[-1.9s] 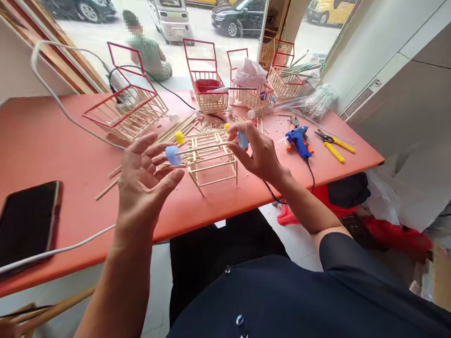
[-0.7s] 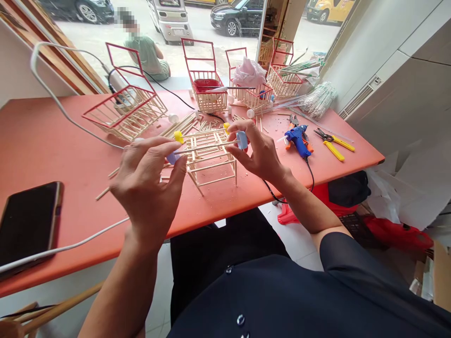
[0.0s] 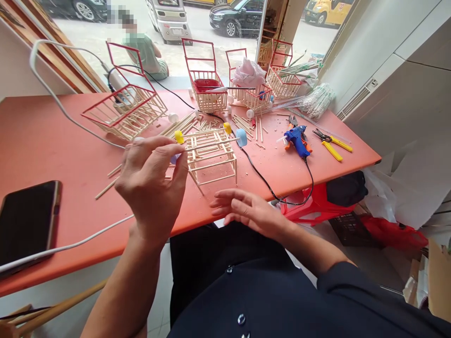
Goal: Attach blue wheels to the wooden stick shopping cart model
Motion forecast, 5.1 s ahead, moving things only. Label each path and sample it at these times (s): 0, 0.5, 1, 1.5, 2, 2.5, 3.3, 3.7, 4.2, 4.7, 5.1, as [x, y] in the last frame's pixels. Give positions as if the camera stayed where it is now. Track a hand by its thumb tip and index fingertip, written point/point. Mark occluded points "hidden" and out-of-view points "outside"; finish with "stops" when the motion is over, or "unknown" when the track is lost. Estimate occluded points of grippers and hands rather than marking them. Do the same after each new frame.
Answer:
wooden stick cart model with blue and yellow wheels: [210, 156] [210, 155] [204, 143] [199, 137] [192, 131] [200, 148] [209, 167] [209, 165] stops
left hand: [183, 152]/[188, 151] [182, 150]/[188, 150] [172, 144]/[175, 145] [174, 151]/[174, 159] [178, 172]/[181, 179] [171, 197]/[150, 180] [197, 199]/[196, 190] [198, 198]/[198, 192] [203, 194]/[198, 194] [206, 191]/[207, 192] [208, 191]/[209, 193]
right hand: [230, 200]/[216, 198] [219, 179]/[217, 177] [224, 153]/[220, 163] [202, 125]/[209, 140] [192, 117]/[203, 127] [192, 130]/[201, 143] [184, 149]/[213, 162] [187, 163]/[207, 169] [245, 172]/[246, 166] [229, 188]/[230, 182] [230, 186]/[226, 183]

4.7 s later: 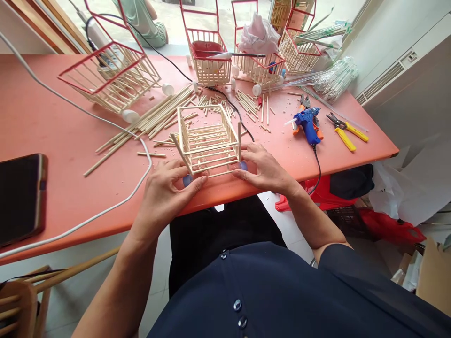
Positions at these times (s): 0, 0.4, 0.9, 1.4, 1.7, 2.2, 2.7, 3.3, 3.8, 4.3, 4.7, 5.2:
left hand: [204, 176]/[205, 177] [206, 176]/[207, 178] [204, 174]/[206, 176] [202, 172]/[200, 176] [202, 172]/[198, 177] [201, 171]/[200, 175] [204, 173]/[199, 180] [204, 172]/[197, 182] [203, 173]/[196, 183] [204, 172]/[197, 181] [203, 172]/[197, 182] [201, 172]/[202, 174]
right hand: [229, 174]/[231, 167] [230, 172]/[226, 168] [227, 170]/[225, 168] [221, 167]/[222, 166] [220, 168]/[222, 167] [220, 167]/[221, 165] [220, 168]/[220, 166] [221, 169]/[221, 165] [218, 169]/[222, 167] [221, 169]/[222, 168] stops

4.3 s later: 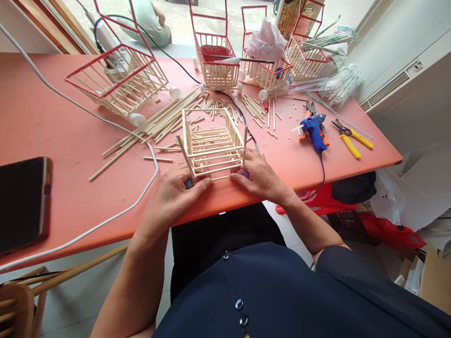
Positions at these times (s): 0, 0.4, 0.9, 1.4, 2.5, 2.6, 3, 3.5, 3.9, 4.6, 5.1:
left hand: [211, 179]/[204, 187] [211, 179]/[204, 188] [209, 179]/[208, 180] [200, 180]/[199, 182] unknown
right hand: [228, 175]/[228, 173] [228, 176]/[229, 175] [228, 176]/[231, 176] [230, 176]/[226, 171] [242, 175]/[241, 158] [243, 172]/[242, 151] [240, 163]/[239, 153] [242, 162]/[240, 156] [246, 164]/[248, 151] [261, 157]/[264, 163] [284, 152]/[275, 165]

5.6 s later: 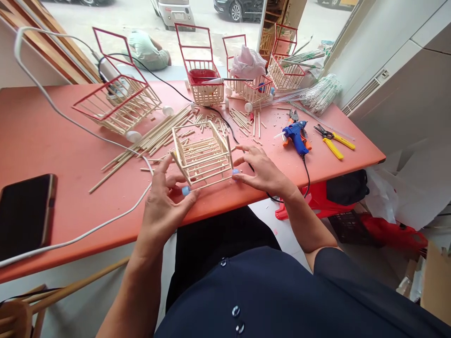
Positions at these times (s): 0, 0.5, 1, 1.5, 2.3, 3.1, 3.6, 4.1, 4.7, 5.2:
left hand: [198, 189]/[173, 156] [208, 186]/[180, 154] [209, 183]/[185, 157] [210, 182]/[189, 161] [206, 182]/[185, 155] [206, 183]/[185, 156] [206, 183]/[189, 160] [206, 183]/[189, 160] [204, 183]/[189, 160] [205, 183]/[186, 157]
right hand: [229, 178]/[232, 169] [223, 181]/[225, 176] [222, 181]/[220, 176] [220, 181]/[219, 178] [220, 182]/[217, 177] [220, 181]/[217, 178] [218, 181]/[222, 181] [219, 181]/[217, 177] [218, 181]/[216, 174] [219, 181]/[219, 178]

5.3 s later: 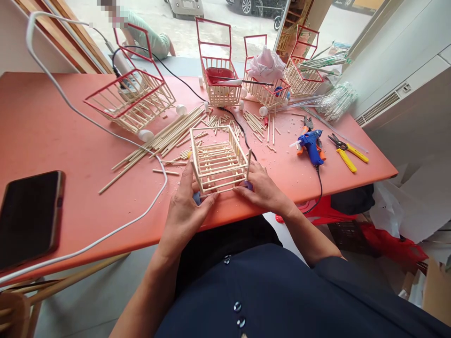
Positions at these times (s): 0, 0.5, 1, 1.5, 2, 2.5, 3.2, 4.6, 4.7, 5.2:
left hand: [219, 191]/[200, 161] [218, 191]/[201, 163] [218, 191]/[202, 163] [220, 191]/[201, 162] [220, 191]/[201, 162] [220, 191]/[202, 163] [220, 191]/[202, 162] [219, 191]/[202, 161] [218, 191]/[197, 159] [127, 169]/[125, 181]
right hand: [231, 188]/[230, 184] [231, 188]/[231, 185] [230, 188]/[226, 178] [231, 188]/[228, 182] [231, 188]/[228, 182] [231, 187]/[231, 183] [231, 188]/[230, 183] [230, 188]/[231, 184] [228, 189]/[230, 184] [271, 171]/[265, 172]

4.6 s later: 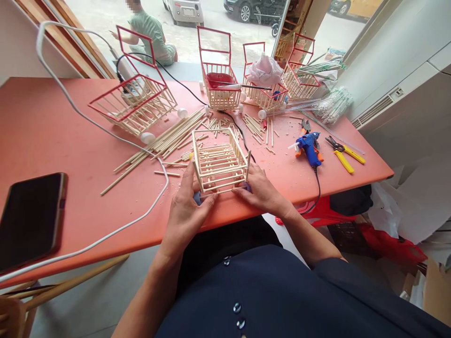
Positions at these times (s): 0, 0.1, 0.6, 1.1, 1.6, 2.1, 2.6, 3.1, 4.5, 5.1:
short wooden stick: hidden hidden hidden hidden hidden [256, 136] [234, 184] [213, 180] [211, 180] [257, 136]
left hand: [219, 192]/[203, 163] [218, 192]/[197, 160] [131, 170]/[128, 181] [169, 130]/[170, 129] [180, 158]/[180, 161] [178, 151]/[181, 155] [193, 146]/[197, 143] [195, 160]/[209, 165] [197, 177]/[212, 176] [182, 154]/[198, 152]
right hand: [229, 189]/[231, 185] [228, 190]/[230, 185] [270, 172]/[264, 173] [254, 122]/[253, 130] [257, 137]/[257, 136] [260, 139]/[260, 142] [231, 188]/[236, 191] [209, 180]/[215, 183] [208, 184]/[210, 185] [259, 138]/[260, 141]

